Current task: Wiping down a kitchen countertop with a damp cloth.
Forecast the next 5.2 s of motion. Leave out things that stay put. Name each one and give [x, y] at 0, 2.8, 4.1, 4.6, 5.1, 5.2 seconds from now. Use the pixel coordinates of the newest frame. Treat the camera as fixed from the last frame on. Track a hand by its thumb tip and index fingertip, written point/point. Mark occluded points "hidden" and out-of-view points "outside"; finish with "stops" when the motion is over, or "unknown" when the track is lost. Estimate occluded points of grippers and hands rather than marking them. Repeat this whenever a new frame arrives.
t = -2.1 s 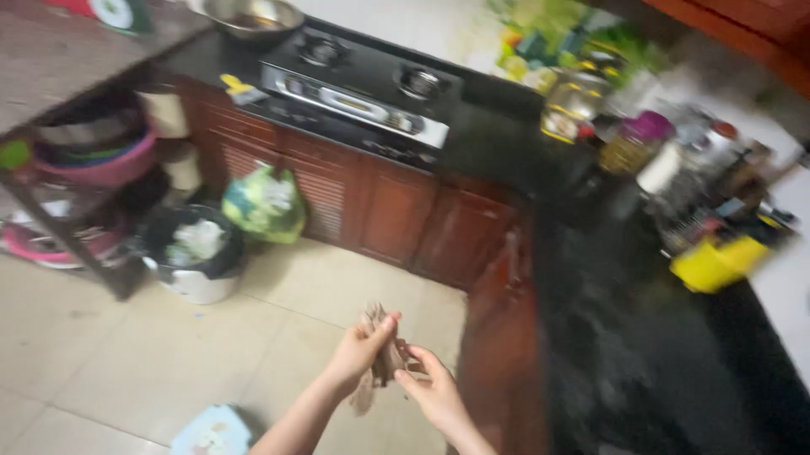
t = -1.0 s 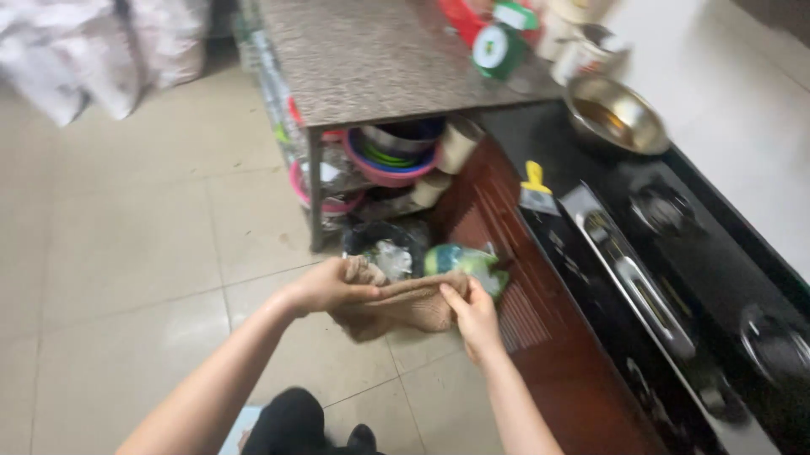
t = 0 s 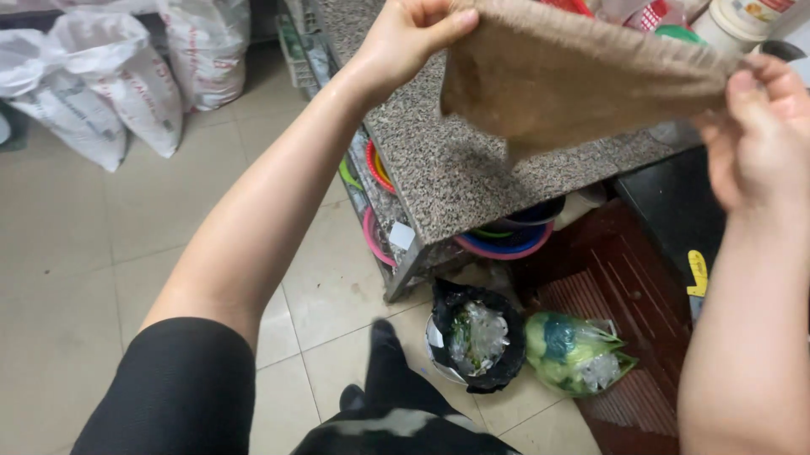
brown cloth: [570, 76] [423, 91] [504, 141] [444, 138] [468, 109] [456, 103]
left hand: [470, 22]/[476, 23] [429, 62]/[446, 49] [427, 62]/[442, 51] stops
right hand: [741, 77]/[751, 59] [417, 80]/[429, 86] [505, 130]/[521, 132] [446, 128]/[465, 135] [460, 104]/[472, 109] [445, 100]/[458, 101]

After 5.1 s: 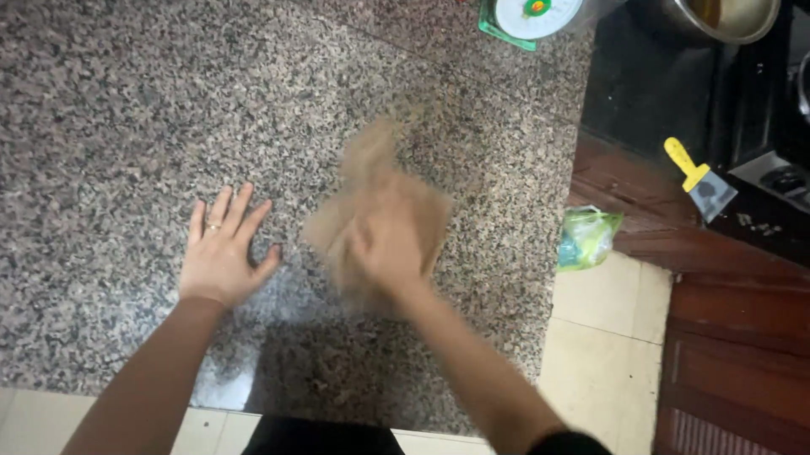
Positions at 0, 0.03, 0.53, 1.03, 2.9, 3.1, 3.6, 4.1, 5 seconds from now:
brown cloth: [377, 221] [366, 240] [505, 200] [421, 293] [437, 171] [448, 96] [379, 248] [356, 299] [352, 256]
right hand: [365, 229]/[376, 209] [353, 257]/[359, 228] [485, 170]/[506, 151] [424, 272]/[426, 271] [421, 181]/[419, 162] [426, 103]/[436, 73] [349, 281]/[357, 242] [336, 333]/[334, 290] [328, 293]/[330, 253]

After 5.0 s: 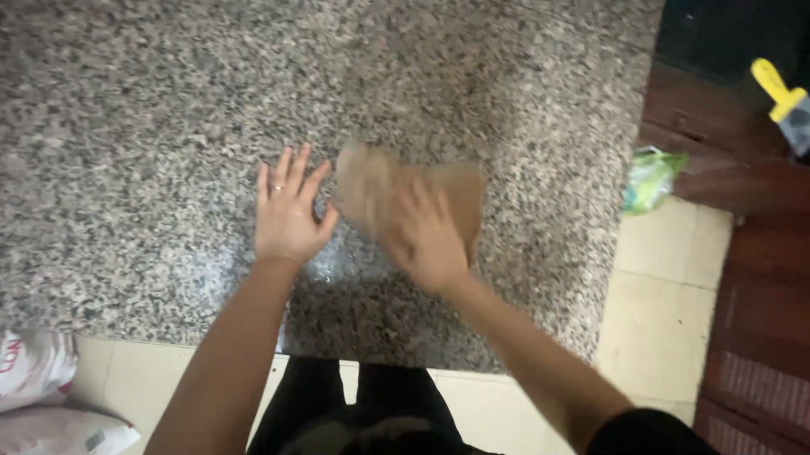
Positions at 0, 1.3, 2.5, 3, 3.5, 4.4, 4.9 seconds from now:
brown cloth: [408, 202] [514, 273] [603, 89] [444, 184] [584, 114] [538, 241] [478, 194]
right hand: [387, 239]/[385, 201] [502, 304]/[516, 282] [580, 85]/[613, 71] [420, 216]/[422, 177] [555, 112]/[587, 83] [526, 262]/[533, 241] [440, 212]/[470, 178]

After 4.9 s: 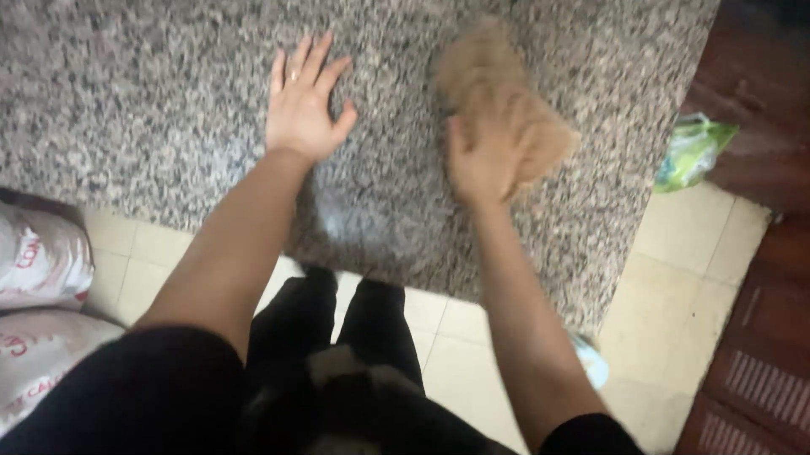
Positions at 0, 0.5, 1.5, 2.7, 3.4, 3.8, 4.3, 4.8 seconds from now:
brown cloth: [504, 107] [564, 233] [383, 191] [374, 86] outside [272, 33] outside [91, 119]
left hand: [348, 104]/[345, 61] [225, 123]/[218, 81] [50, 49]/outside [37, 46]/outside outside outside outside outside
right hand: [460, 124]/[497, 90] [535, 227]/[580, 214] [351, 215]/[377, 173] [339, 94]/[369, 56] outside outside/[261, 13] outside [70, 137]/[72, 94]

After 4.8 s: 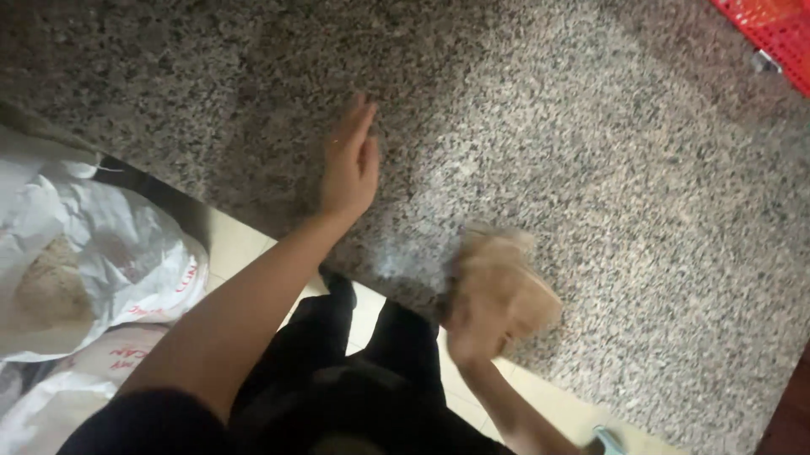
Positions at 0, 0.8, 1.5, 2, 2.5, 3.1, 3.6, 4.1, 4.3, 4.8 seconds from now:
brown cloth: [502, 284] [455, 226] [562, 168] [543, 9] [401, 78] outside outside outside outside outside
left hand: [374, 140]/[375, 104] [262, 130]/[259, 93] [242, 129]/[248, 95] [249, 124]/[253, 78] [255, 123]/[260, 73] [263, 38]/outside outside outside outside outside
right hand: [472, 288]/[487, 260] [405, 244]/[425, 216] [547, 180]/[550, 173] outside [403, 116]/[410, 85] outside outside outside outside [277, 5]/outside

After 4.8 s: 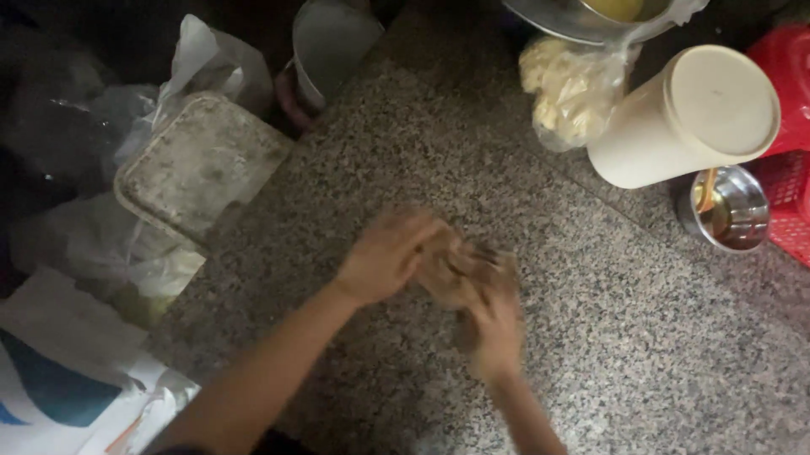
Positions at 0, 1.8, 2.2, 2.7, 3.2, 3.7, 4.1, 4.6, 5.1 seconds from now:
brown cloth: [456, 268] [306, 367] [241, 275] [273, 376] [268, 346] [269, 340] [237, 299] [205, 317] [324, 361]
left hand: [413, 250]/[425, 220] [330, 412]/[329, 357] [268, 291]/[259, 267] [290, 397]/[293, 364] [295, 356]/[289, 326] [293, 346]/[278, 322] [277, 292]/[263, 278] [241, 295]/[229, 279] [340, 369]/[352, 346]
right hand: [465, 305]/[460, 273] [387, 373]/[380, 356] [508, 374]/[526, 357] stops

